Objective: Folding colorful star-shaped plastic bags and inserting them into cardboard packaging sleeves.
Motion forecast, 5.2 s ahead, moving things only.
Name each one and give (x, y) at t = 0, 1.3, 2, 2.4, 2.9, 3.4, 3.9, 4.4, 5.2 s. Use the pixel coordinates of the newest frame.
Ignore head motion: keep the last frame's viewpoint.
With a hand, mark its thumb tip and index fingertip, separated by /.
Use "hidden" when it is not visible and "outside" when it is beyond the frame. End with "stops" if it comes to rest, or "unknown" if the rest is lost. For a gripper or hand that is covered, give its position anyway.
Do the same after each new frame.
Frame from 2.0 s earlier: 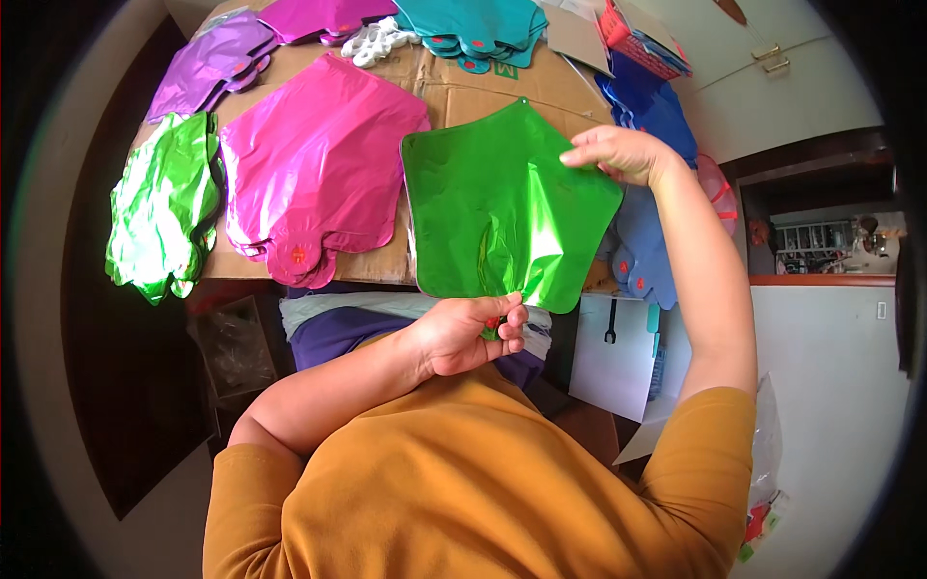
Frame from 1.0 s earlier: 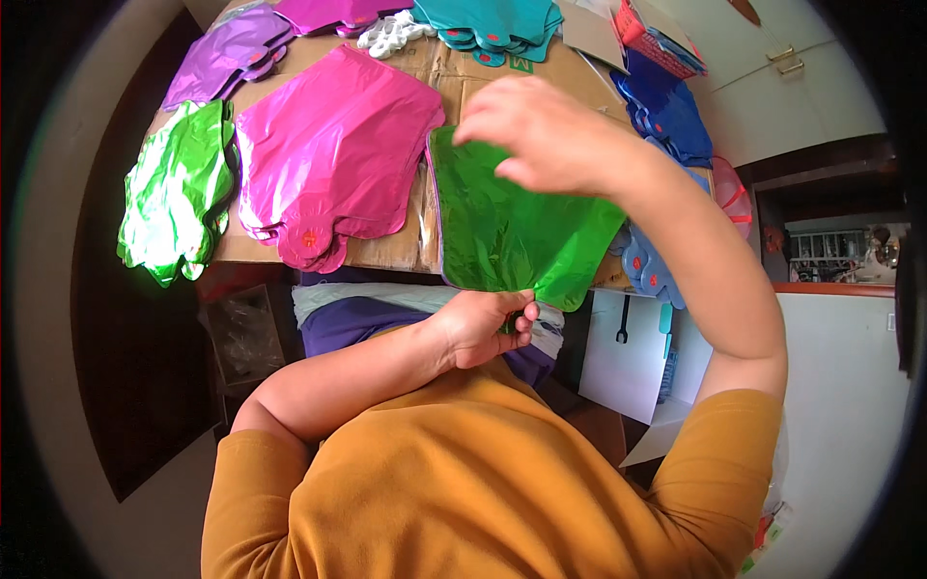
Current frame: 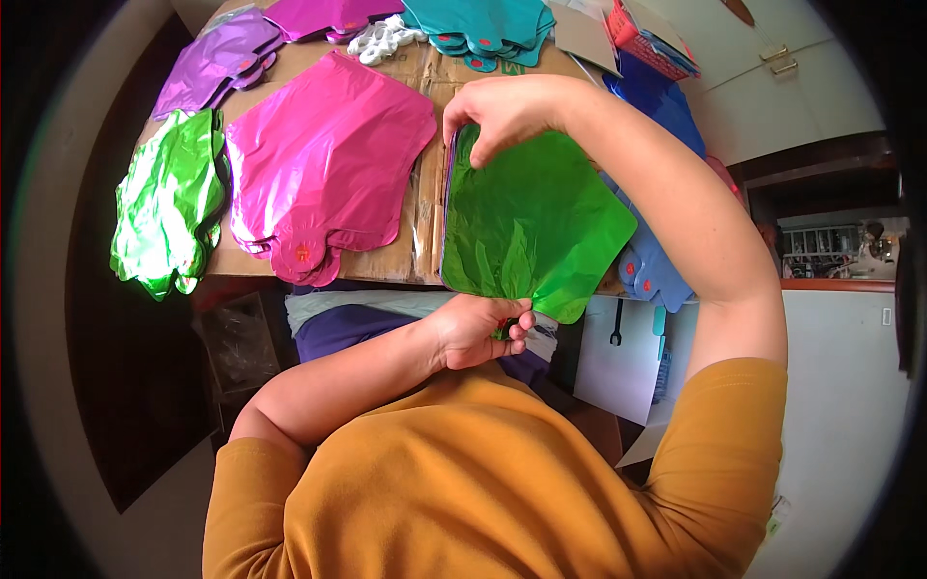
left hand: (528, 301)/(527, 306) (502, 291)/(497, 299) (506, 303)/(502, 309) (506, 301)/(503, 306) (506, 302)/(500, 311) (452, 312)/(444, 309) (477, 216)/(494, 165) (463, 271)/(507, 159) (464, 241)/(510, 150)
right hand: (479, 157)/(456, 135) (506, 177)/(496, 172) (531, 183)/(523, 180) (530, 183)/(523, 177) (530, 183)/(517, 179) (529, 183)/(516, 181) (528, 183)/(517, 180) (594, 236)/(603, 230) (553, 244)/(548, 251)

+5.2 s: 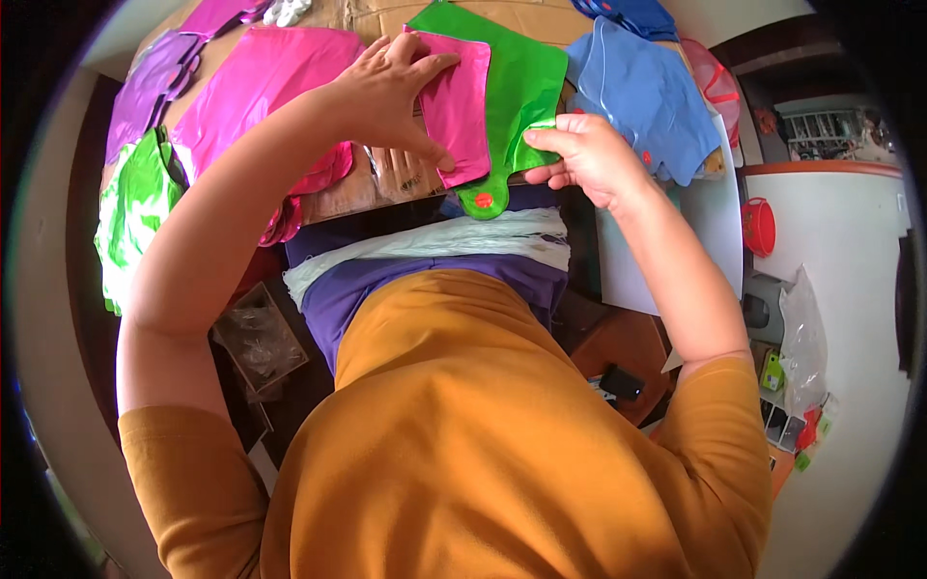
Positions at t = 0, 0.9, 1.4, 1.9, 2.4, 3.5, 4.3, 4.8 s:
green and pink foil star bag bundle: (488, 109) (490, 101) (490, 94) (489, 97) (463, 84) (457, 88) (459, 98) (457, 98)
right hand: (525, 128)/(523, 139) (531, 97)/(535, 84) (523, 163)/(530, 138) (530, 81)/(544, 83) (447, 120)/(469, 63) (437, 128)/(441, 78) (463, 94)/(460, 45) (462, 95)/(459, 43)

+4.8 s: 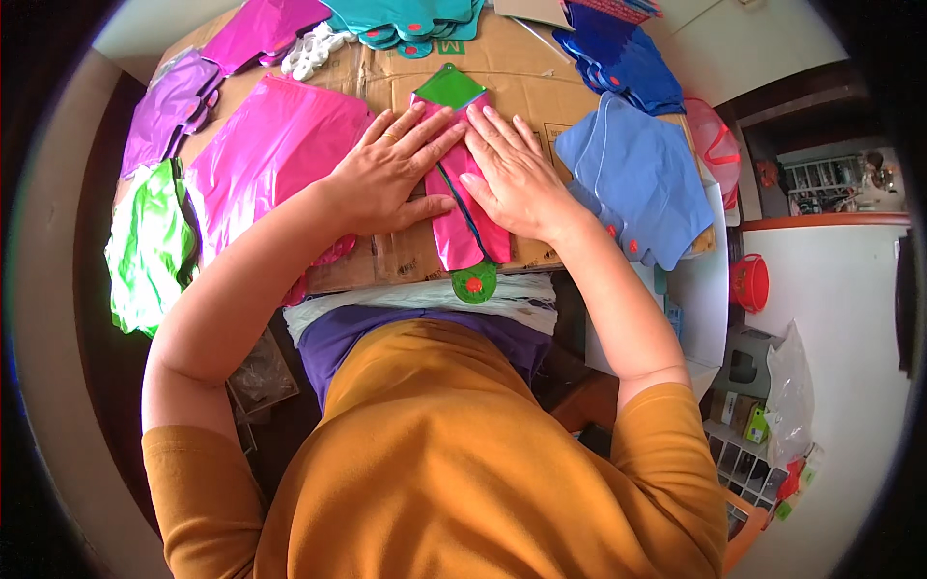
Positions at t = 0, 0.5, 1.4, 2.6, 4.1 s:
left hand: (448, 206)/(459, 121) (448, 241)/(454, 122) (450, 244)/(453, 120) (451, 241)/(452, 119) (454, 245)/(469, 142)
right hand: (465, 178)/(468, 122) (458, 199)/(466, 133) (460, 182)/(466, 127) (462, 156)/(471, 104) (462, 129)/(475, 79)

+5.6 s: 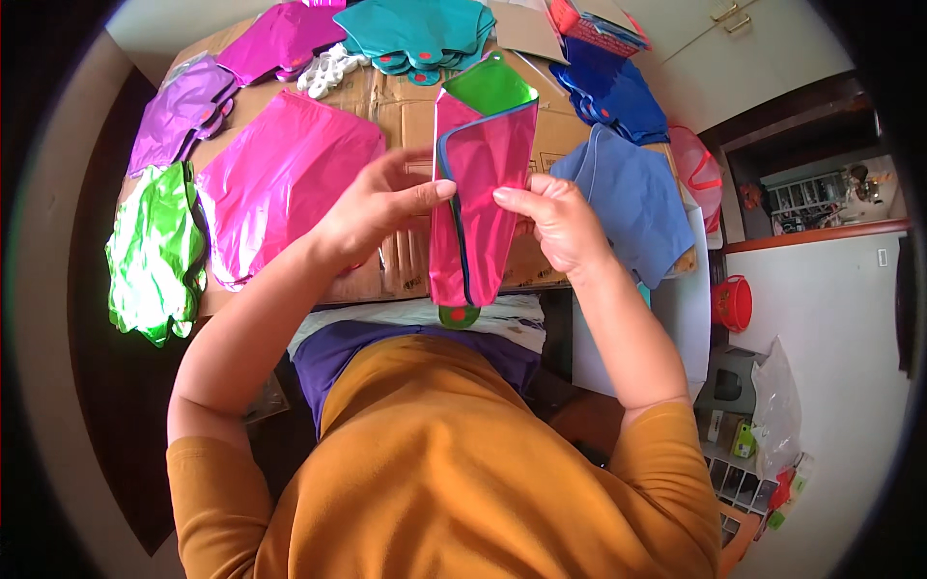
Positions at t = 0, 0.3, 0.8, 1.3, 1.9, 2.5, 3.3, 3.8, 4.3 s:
green and pink foil star bag bundle: (478, 191) (483, 210) (478, 229) (472, 238) (459, 284) (464, 250) (471, 289) (458, 311) (487, 235)
left hand: (451, 180)/(442, 156) (476, 228)/(485, 222) (464, 243)/(475, 236) (454, 233)/(460, 234) (426, 232)/(444, 232) (448, 237)/(453, 227) (442, 260)/(456, 268) (415, 252)/(437, 257) (440, 238)/(452, 234)
right hand: (497, 193)/(485, 191) (507, 218)/(493, 214) (501, 237)/(489, 229) (501, 238)/(486, 230) (494, 262)/(508, 199) (490, 281)/(470, 261) (505, 277)/(489, 279) (536, 290)/(515, 267) (485, 259)/(474, 250)

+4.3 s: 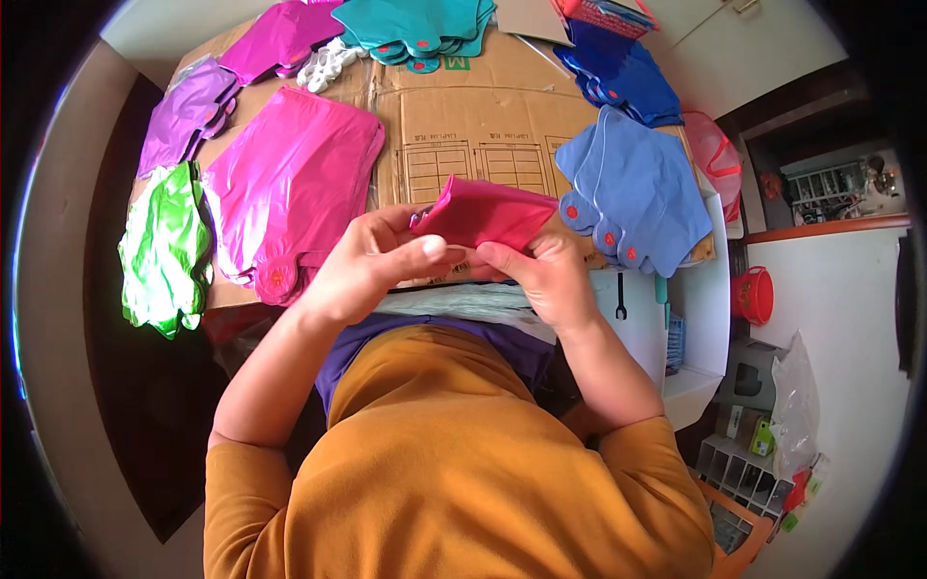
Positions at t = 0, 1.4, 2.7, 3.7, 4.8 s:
green and pink foil star bag bundle: (485, 220) (467, 248) (488, 241) (636, 129) (648, 146)
left hand: (434, 224)/(450, 221) (441, 193)/(442, 197) (447, 242)/(452, 253) (523, 38)/(519, 36) (560, 40)/(570, 40)
right hand: (485, 245)/(474, 237) (475, 272)/(470, 270) (486, 273)/(475, 254) (631, 148)/(630, 143) (643, 168)/(642, 155)

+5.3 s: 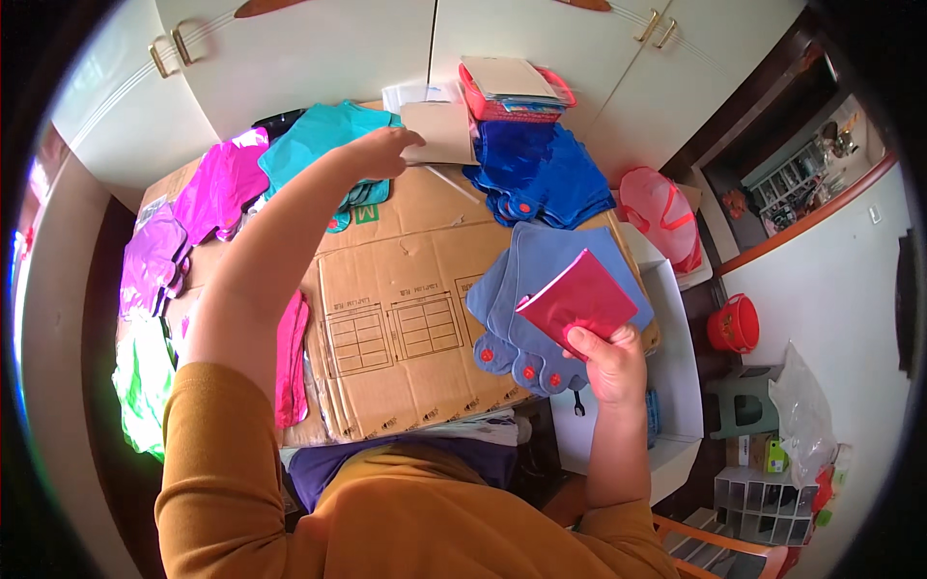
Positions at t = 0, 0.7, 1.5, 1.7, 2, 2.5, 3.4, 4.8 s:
green and pink foil star bag bundle: (578, 304) (569, 302) (572, 306) (575, 306) (576, 310) (460, 346) (403, 454) (406, 466)
cardboard packaging sleeve: (437, 133) (437, 133) (437, 133) (436, 124) (434, 132) (365, 405) (359, 386) (353, 376)
left hand: (394, 158)/(421, 144) (399, 164)/(427, 144) (481, 152)/(475, 148) (469, 152)/(478, 149) (444, 148)/(481, 133) (421, 470)/(452, 441) (348, 437)/(346, 426) (357, 451)/(364, 423)
right hand: (574, 330)/(573, 317) (565, 326)/(565, 315) (568, 329)/(567, 316) (571, 330)/(570, 317) (571, 335)/(572, 323) (466, 370)/(457, 354) (433, 448)/(425, 443) (430, 445)/(430, 444)

